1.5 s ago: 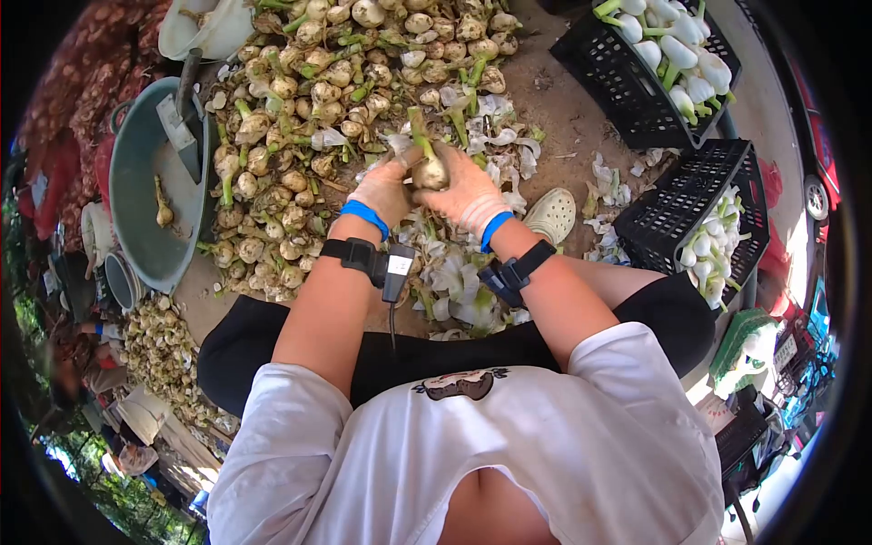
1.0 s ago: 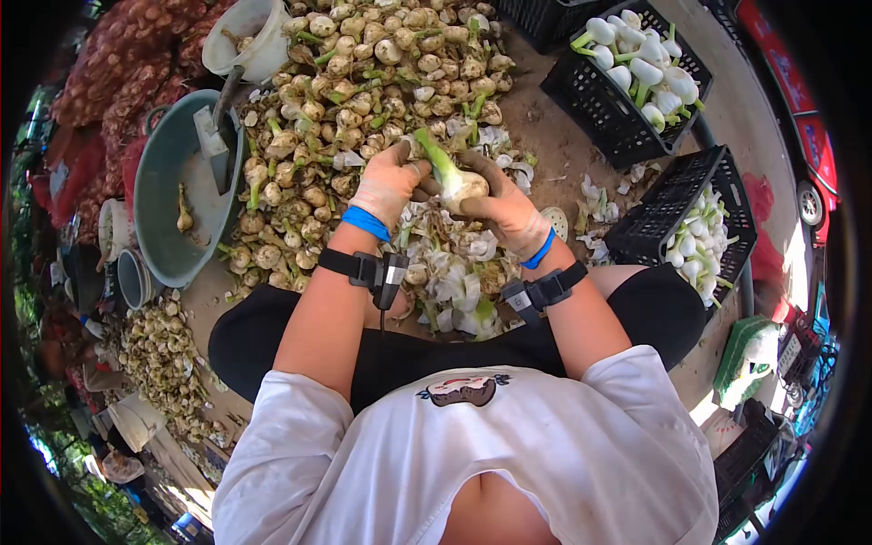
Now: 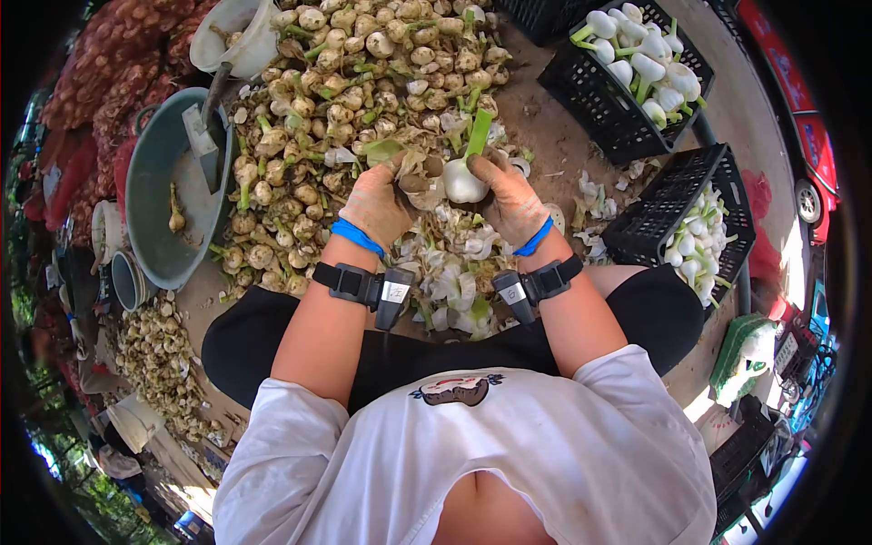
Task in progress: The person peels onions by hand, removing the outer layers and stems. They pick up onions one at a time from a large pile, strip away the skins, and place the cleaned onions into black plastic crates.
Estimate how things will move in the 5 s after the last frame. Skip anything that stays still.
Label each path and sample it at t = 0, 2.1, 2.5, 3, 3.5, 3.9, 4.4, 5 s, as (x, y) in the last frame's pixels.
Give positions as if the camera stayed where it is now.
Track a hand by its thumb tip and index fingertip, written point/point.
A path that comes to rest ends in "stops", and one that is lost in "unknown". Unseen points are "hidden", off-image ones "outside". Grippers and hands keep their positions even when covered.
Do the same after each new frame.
onion with green stem: hidden hidden (447, 179) (456, 178) (461, 179) (467, 161) (497, 191) (471, 195)
left hand: (400, 149)/(417, 150) (405, 207)/(415, 209) (440, 157)/(409, 149) (416, 150)/(412, 154) (433, 167)/(429, 164) (441, 172)/(440, 165) (402, 194)/(404, 181) (448, 194)/(427, 168)
right hand: (479, 151)/(463, 150) (464, 157)/(468, 150) (439, 203)/(455, 150) (452, 196)/(455, 156) (476, 173)/(461, 148) (480, 154)/(468, 164) (514, 138)/(480, 150) (466, 171)/(474, 164)

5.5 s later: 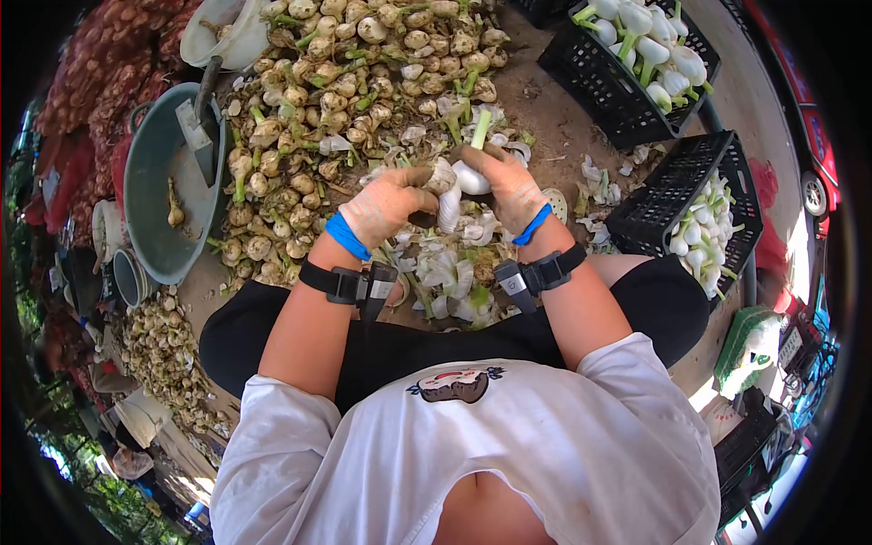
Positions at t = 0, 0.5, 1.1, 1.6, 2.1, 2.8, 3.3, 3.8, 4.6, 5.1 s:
onion with green stem: (473, 173) (552, 63) hidden hidden hidden hidden hidden hidden hidden hidden
onion with green stem: hidden hidden (384, 115) (458, 157) (475, 169) (483, 145) (498, 100) hidden hidden hidden
onion with green stem: hidden hidden hidden hidden hidden hidden hidden (278, 101) (466, 151) (457, 165)
left hand: (422, 215)/(436, 192) (401, 163)/(382, 140) (364, 120)/(342, 105) (429, 140)/(419, 131) (447, 195)/(447, 176) (464, 193)/(464, 171) (441, 174)/(438, 147) (287, 120)/(276, 109) (433, 147)/(432, 134) (389, 123)/(409, 112)
right hand: (474, 139)/(463, 147) (574, 59)/(547, 50) (416, 137)/(424, 92) (449, 172)/(460, 121) (505, 121)/(482, 118) (495, 116)/(478, 117) (522, 69)/(498, 67) (452, 86)/(450, 79) (493, 125)/(463, 135) (461, 133)/(441, 136)

